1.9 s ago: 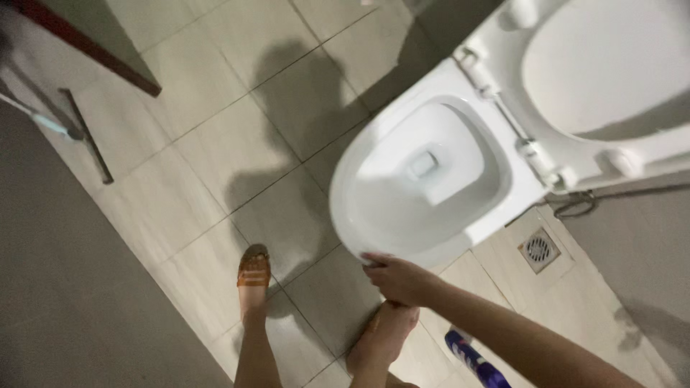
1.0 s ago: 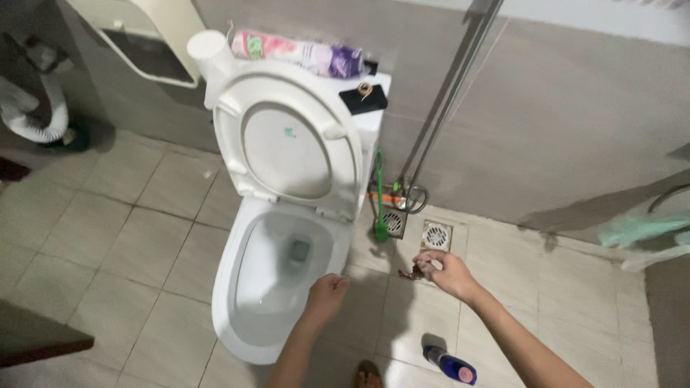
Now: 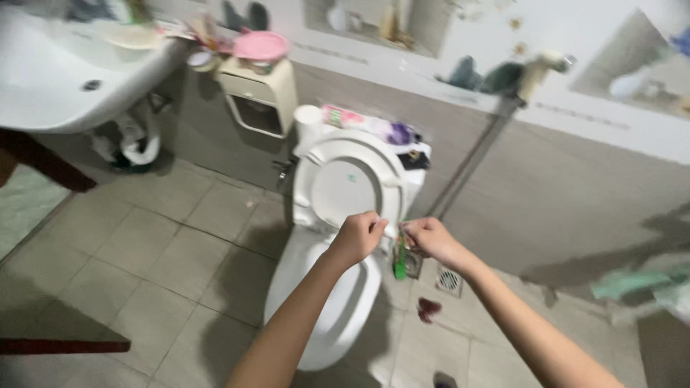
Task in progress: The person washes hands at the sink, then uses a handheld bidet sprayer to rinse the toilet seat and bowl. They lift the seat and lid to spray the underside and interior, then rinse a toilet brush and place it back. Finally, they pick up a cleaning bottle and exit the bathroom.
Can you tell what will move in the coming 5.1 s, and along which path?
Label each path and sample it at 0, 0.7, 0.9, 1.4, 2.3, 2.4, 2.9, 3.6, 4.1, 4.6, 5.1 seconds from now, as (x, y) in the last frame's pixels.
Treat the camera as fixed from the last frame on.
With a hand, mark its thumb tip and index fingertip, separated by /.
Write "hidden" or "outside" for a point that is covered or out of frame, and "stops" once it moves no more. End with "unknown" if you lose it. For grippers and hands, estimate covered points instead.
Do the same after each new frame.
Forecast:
left hand: (383, 223)/(371, 230) (49, 105)/(48, 116) (1, 72)/(3, 85) (38, 63)/(34, 72) (104, 48)/(102, 64) (110, 44)/(107, 59) (90, 46)/(101, 46) (107, 50)/(107, 64) (71, 42)/(89, 53) (101, 49)/(106, 52) (83, 48)/(99, 53)
right hand: (406, 228)/(414, 244) (88, 109)/(103, 130) (53, 71)/(71, 90) (73, 40)/(81, 44) outside/(105, 0) outside/(103, 12) (102, 54)/(89, 57) (87, 36)/(64, 33) (113, 62)/(107, 72) (85, 30)/(71, 29) (110, 57)/(98, 61)

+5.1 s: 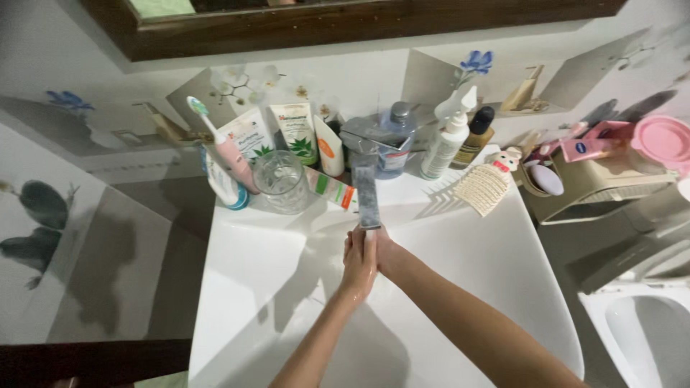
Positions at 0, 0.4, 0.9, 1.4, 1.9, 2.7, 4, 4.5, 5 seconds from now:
left hand: (371, 232)/(361, 222) (326, 250)/(333, 250) (385, 229)/(389, 233) (367, 248)/(378, 254) (343, 241)/(354, 243) (368, 239)/(378, 237) outside outside outside
right hand: (359, 218)/(347, 230) (334, 245)/(341, 250) (402, 231)/(399, 242) (361, 225)/(349, 236) (347, 235)/(355, 243) (400, 126)/(391, 153) outside outside outside

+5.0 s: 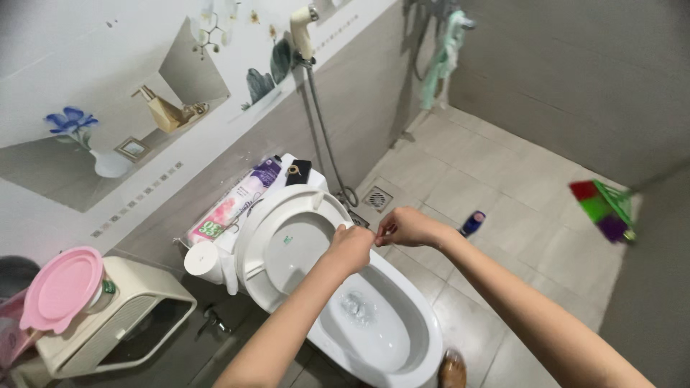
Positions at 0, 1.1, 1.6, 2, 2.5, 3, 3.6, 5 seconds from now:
cream handheld bidet sprayer: (302, 31) (302, 31) (301, 30) outside (358, 140) (359, 152) (406, 238) (446, 345)
white toilet lid: (293, 248) (293, 248) (293, 248) (293, 248) (293, 251) (290, 249) (349, 285) (365, 307)
left hand: (362, 248)/(366, 248) (338, 199)/(332, 198) (325, 193)/(313, 193) (326, 195)/(312, 197) (284, 191)/(277, 231) (284, 197)/(280, 232) (375, 271)/(363, 336) (411, 350)/(396, 323)
right hand: (376, 246)/(379, 242) (335, 57)/(344, 42) (302, 34)/(296, 28) (294, 5)/(289, 13) (363, 159)/(364, 159) (367, 168)/(367, 166) (421, 248)/(419, 238) (459, 360)/(452, 355)

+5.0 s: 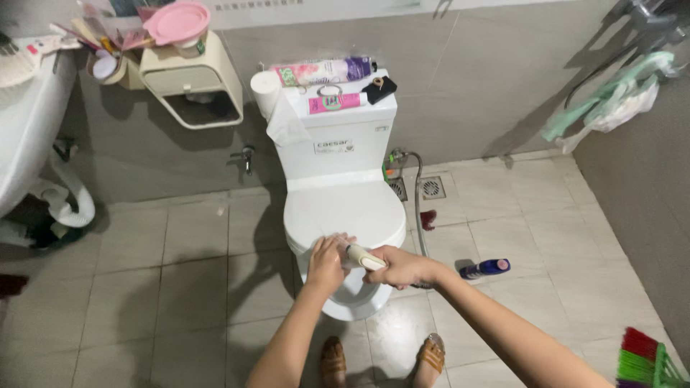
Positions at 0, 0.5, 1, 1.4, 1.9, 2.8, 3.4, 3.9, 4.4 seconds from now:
cream handheld bidet sprayer: (367, 260) (346, 263) (346, 265) (348, 268) (351, 271) (345, 260) (339, 256) (336, 262) (331, 270)
left hand: (347, 266)/(352, 238) (332, 276)/(325, 245) (326, 274)/(326, 247) (326, 270)/(330, 243) (324, 267)/(331, 242) (324, 275)/(331, 244) (323, 272)/(331, 242) (319, 276)/(331, 247) (319, 281)/(330, 246)
right hand: (367, 279)/(366, 275) (345, 283)/(347, 280) (345, 286)/(348, 281) (351, 289)/(352, 284) (357, 293)/(358, 287) (348, 280)/(348, 276) (341, 280)/(341, 276) (340, 284)/(340, 280) (336, 288)/(336, 283)

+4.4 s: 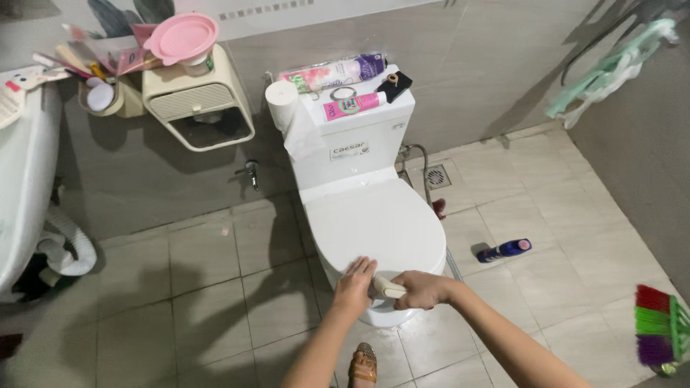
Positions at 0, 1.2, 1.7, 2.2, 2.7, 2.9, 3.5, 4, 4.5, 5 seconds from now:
cream handheld bidet sprayer: (388, 288) (431, 281) (408, 288) (455, 249) (441, 226) (431, 231) (372, 256) (345, 233) (344, 224) (382, 208)
left hand: (368, 298)/(374, 260) (365, 295)/(398, 257) (365, 298)/(390, 250) (366, 300)/(380, 253) (364, 303)/(365, 261) (364, 302)/(365, 269) (367, 303)/(360, 282) stops
right hand: (398, 306)/(394, 300) (440, 299)/(436, 293) (420, 305)/(413, 298) (467, 265)/(459, 263) (450, 242)/(447, 239) (444, 249)/(441, 247) (387, 273)/(381, 269) (359, 249)/(358, 248) (355, 238)/(357, 239) (387, 222)/(391, 223)

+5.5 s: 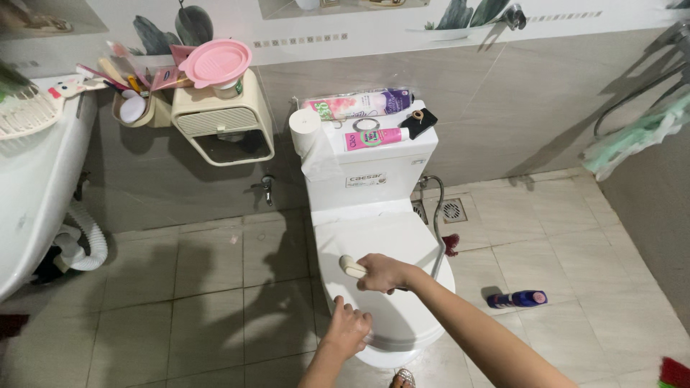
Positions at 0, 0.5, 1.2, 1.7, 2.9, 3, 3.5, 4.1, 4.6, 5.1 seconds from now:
cream handheld bidet sprayer: (353, 267) (349, 261) (402, 252) (383, 266) (453, 285) (458, 285) (467, 288) (452, 239) (405, 233) (391, 187)
white toilet lid: (384, 276) (384, 277) (384, 276) (382, 275) (382, 283) (382, 283) (384, 281) (397, 222) (397, 198) (390, 177)
left hand: (359, 343)/(359, 321) (360, 346)/(359, 322) (358, 341)/(357, 324) (360, 339)/(374, 315) (362, 353)/(382, 316) (364, 355)/(384, 315) (387, 357)/(397, 326) (384, 234)/(384, 222) (376, 185)/(378, 179) (362, 163)/(379, 148)
right hand: (362, 287)/(363, 283) (359, 278)/(359, 276) (408, 270)/(411, 270) (396, 284)/(397, 284) (443, 290)/(446, 298) (445, 291)/(450, 299) (454, 294)/(457, 301) (441, 255)/(446, 254) (397, 253)/(406, 254) (379, 204)/(386, 209)

